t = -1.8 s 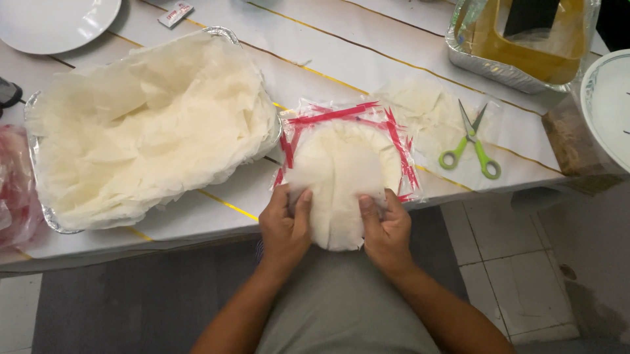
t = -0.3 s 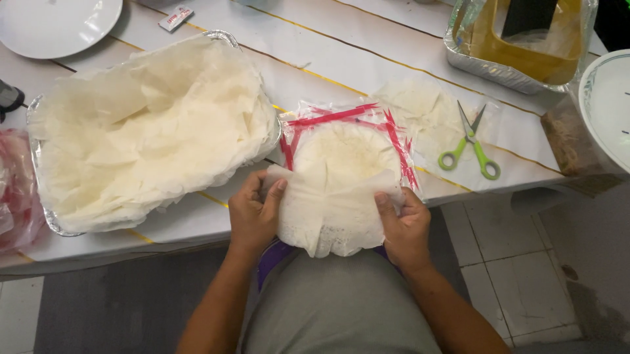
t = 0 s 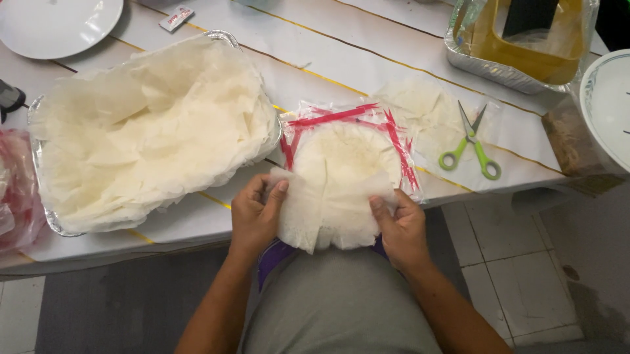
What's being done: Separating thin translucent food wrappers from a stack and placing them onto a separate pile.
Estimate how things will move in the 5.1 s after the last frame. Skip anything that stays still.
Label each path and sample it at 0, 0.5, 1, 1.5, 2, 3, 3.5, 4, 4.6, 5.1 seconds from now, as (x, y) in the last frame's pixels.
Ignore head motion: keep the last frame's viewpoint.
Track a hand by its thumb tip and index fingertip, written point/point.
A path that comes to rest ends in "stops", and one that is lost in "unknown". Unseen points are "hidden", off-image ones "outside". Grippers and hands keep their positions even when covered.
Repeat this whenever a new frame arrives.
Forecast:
thin translucent round wrapper: (305, 208) (314, 207) (304, 211) (301, 209) (296, 211) (299, 210) (295, 201) (296, 205) (300, 217) (299, 210)
thin translucent round wrapper: (352, 209) (353, 205) (356, 211) (359, 210) (359, 212) (356, 209) (356, 211) (353, 207) (352, 223) (359, 217)
left hand: (282, 181)/(283, 185) (290, 182)/(288, 193) (275, 176)/(273, 189) (268, 175)/(268, 188) (264, 173)/(262, 186) (278, 184)/(272, 191) (275, 170)/(277, 168) (282, 172)/(282, 176) (285, 177)/(280, 182) (279, 175)/(274, 181)
right hand: (370, 192)/(368, 195) (377, 192)/(373, 201) (385, 193)/(382, 203) (394, 195)/(389, 204) (392, 195)/(388, 206) (382, 200)/(377, 207) (382, 201)/(379, 205) (372, 205)/(373, 205) (373, 207)/(380, 204) (393, 199)/(396, 206)

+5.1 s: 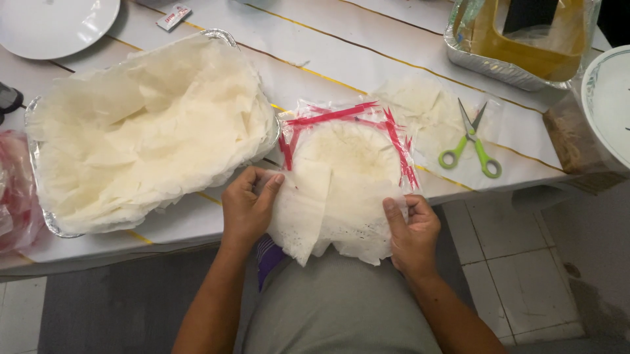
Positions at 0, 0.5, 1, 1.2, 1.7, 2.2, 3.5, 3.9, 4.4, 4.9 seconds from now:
thin translucent round wrapper: (298, 209) (297, 210) (293, 222) (292, 224) (296, 219) (298, 209) (291, 191) (287, 191) (284, 192) (281, 192)
thin translucent round wrapper: (358, 216) (361, 214) (351, 236) (346, 239) (348, 209) (350, 202) (349, 188) (352, 188) (356, 189) (361, 190)
left hand: (277, 174)/(273, 181) (273, 175)/(269, 181) (279, 188)/(273, 186) (280, 192)/(273, 191) (283, 210)/(280, 169) (279, 205)/(267, 196) (270, 168)/(264, 164) (259, 170)/(254, 169) (254, 170)/(249, 169) (248, 172)/(240, 171)
right hand: (392, 198)/(396, 205) (394, 200)/(397, 205) (359, 215)/(366, 214) (349, 223)/(356, 216) (359, 200)/(359, 196) (376, 191)/(375, 190) (381, 162)/(382, 168) (386, 164)/(388, 167) (395, 164)/(396, 168) (403, 164)/(404, 170)

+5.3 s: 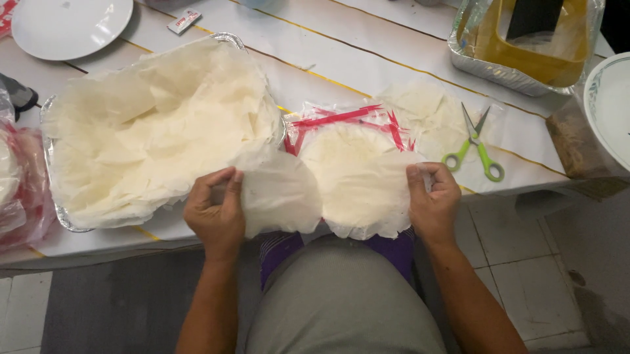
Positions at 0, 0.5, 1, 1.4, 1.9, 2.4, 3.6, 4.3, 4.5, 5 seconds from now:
thin translucent round wrapper: (278, 192) (232, 251) (183, 269) (67, 113) (108, 85) (117, 118) (131, 126) hidden hidden hidden
thin translucent round wrapper: (367, 193) (369, 197) (367, 200) (367, 202) (365, 202) (364, 202) (360, 201) (335, 207) (329, 220) (303, 236)
left hand: (239, 171)/(232, 171) (205, 236)/(198, 234) (147, 251)/(140, 243) outside (56, 36)/(39, 10) (110, 85)/(59, 62) (146, 120)/(128, 95) (285, 230)/(276, 145) (309, 228)/(308, 173) (286, 232)/(279, 226)
right hand: (414, 165)/(413, 171) (412, 168)/(412, 172) (404, 172)/(406, 174) (402, 172)/(402, 176) (400, 173)/(403, 174) (397, 175)/(401, 176) (394, 176)/(397, 173) (319, 193)/(306, 187) (305, 202)/(292, 195) (328, 206)/(318, 185)

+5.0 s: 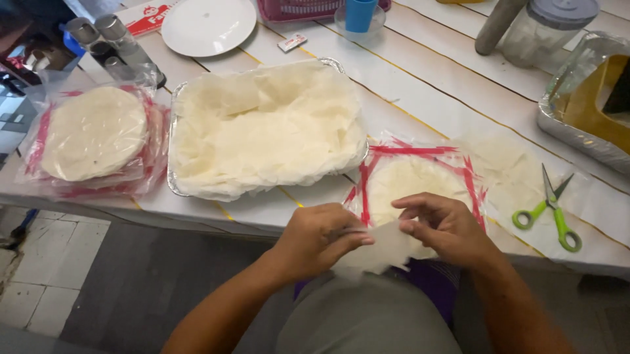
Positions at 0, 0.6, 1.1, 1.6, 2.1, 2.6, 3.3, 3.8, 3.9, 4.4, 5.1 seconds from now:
thin translucent round wrapper: (379, 248) (240, 162) (229, 150) (222, 148) (225, 148) (229, 140) stops
stack of wrappers on opened red-trimmed plastic: (418, 195) (418, 195) (418, 195) (418, 195) (418, 195) (418, 195) (418, 195) (419, 205) (417, 205) (412, 206) (410, 205)
left hand: (371, 239)/(364, 232) (230, 109)/(220, 113) (208, 113)/(193, 115) (196, 115)/(171, 110) (183, 121)/(163, 115) (225, 134)/(219, 119) (196, 217)/(192, 227) (289, 311)/(281, 331) (333, 311)/(323, 325) (379, 251)/(379, 247) (381, 248)/(375, 241)
right hand: (402, 227)/(396, 206) (435, 216)/(433, 202) (430, 222)/(425, 210) (432, 220)/(427, 208) (432, 220)/(427, 210) (430, 220)/(427, 210) (424, 249)/(431, 230) (424, 258)/(428, 243) (428, 252)/(429, 243) (398, 254)/(406, 246) (400, 253)/(406, 233)

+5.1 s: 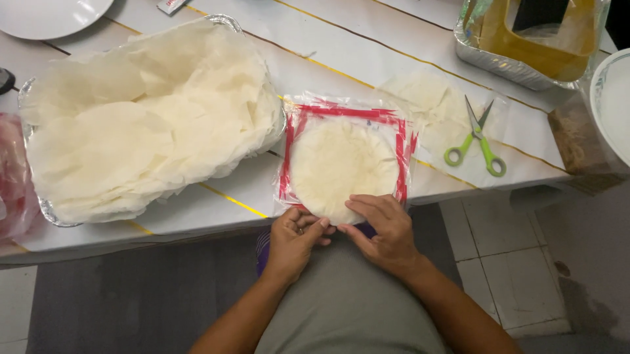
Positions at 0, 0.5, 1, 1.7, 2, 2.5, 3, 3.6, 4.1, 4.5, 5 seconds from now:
stack of wrappers on opened red-trimmed plastic: (344, 171) (344, 171) (342, 173) (342, 174) (342, 174) (340, 174) (339, 176) (333, 174) (331, 175) (332, 176) (338, 177)
left hand: (327, 221)/(321, 213) (329, 224)/(320, 213) (331, 230)/(322, 221) (327, 224)/(320, 217) (330, 227)/(321, 217) (324, 224)/(314, 215) (313, 232)/(306, 233) (313, 204)/(317, 194) (311, 201)/(314, 192) (325, 198)/(325, 198) (336, 202)/(337, 204)
right hand: (342, 224)/(344, 203) (336, 223)/(338, 204) (341, 223)/(340, 216) (343, 204)/(337, 201) (341, 205)/(335, 202) (341, 219)/(340, 201) (346, 196)/(344, 186) (344, 204)/(346, 173) (345, 213)/(352, 186) (340, 208)/(349, 179) (350, 201)/(347, 183)

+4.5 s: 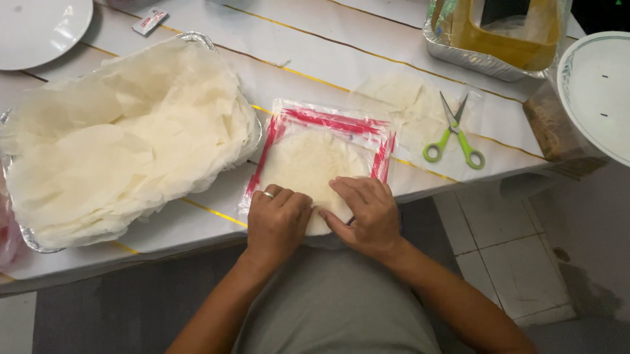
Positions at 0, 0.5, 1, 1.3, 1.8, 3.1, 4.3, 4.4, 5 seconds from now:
thin translucent round wrapper: (315, 177) (321, 177) (323, 176) (324, 177) (322, 173) (321, 178) (324, 184) (327, 186) (332, 193)
left hand: (307, 203)/(307, 203) (318, 206)/(319, 208) (321, 209)/(327, 197) (325, 201)/(328, 199) (327, 204)/(329, 199) (339, 214)/(331, 214) (338, 205)/(339, 204) (336, 203)/(336, 202) (330, 191)/(327, 193)
right hand: (321, 212)/(328, 183) (332, 204)/(326, 187) (358, 226)/(371, 208) (351, 224)/(360, 210) (351, 212)/(359, 200) (351, 218)/(356, 224) (355, 209)/(369, 191) (355, 209)/(370, 191) (355, 212)/(391, 175)

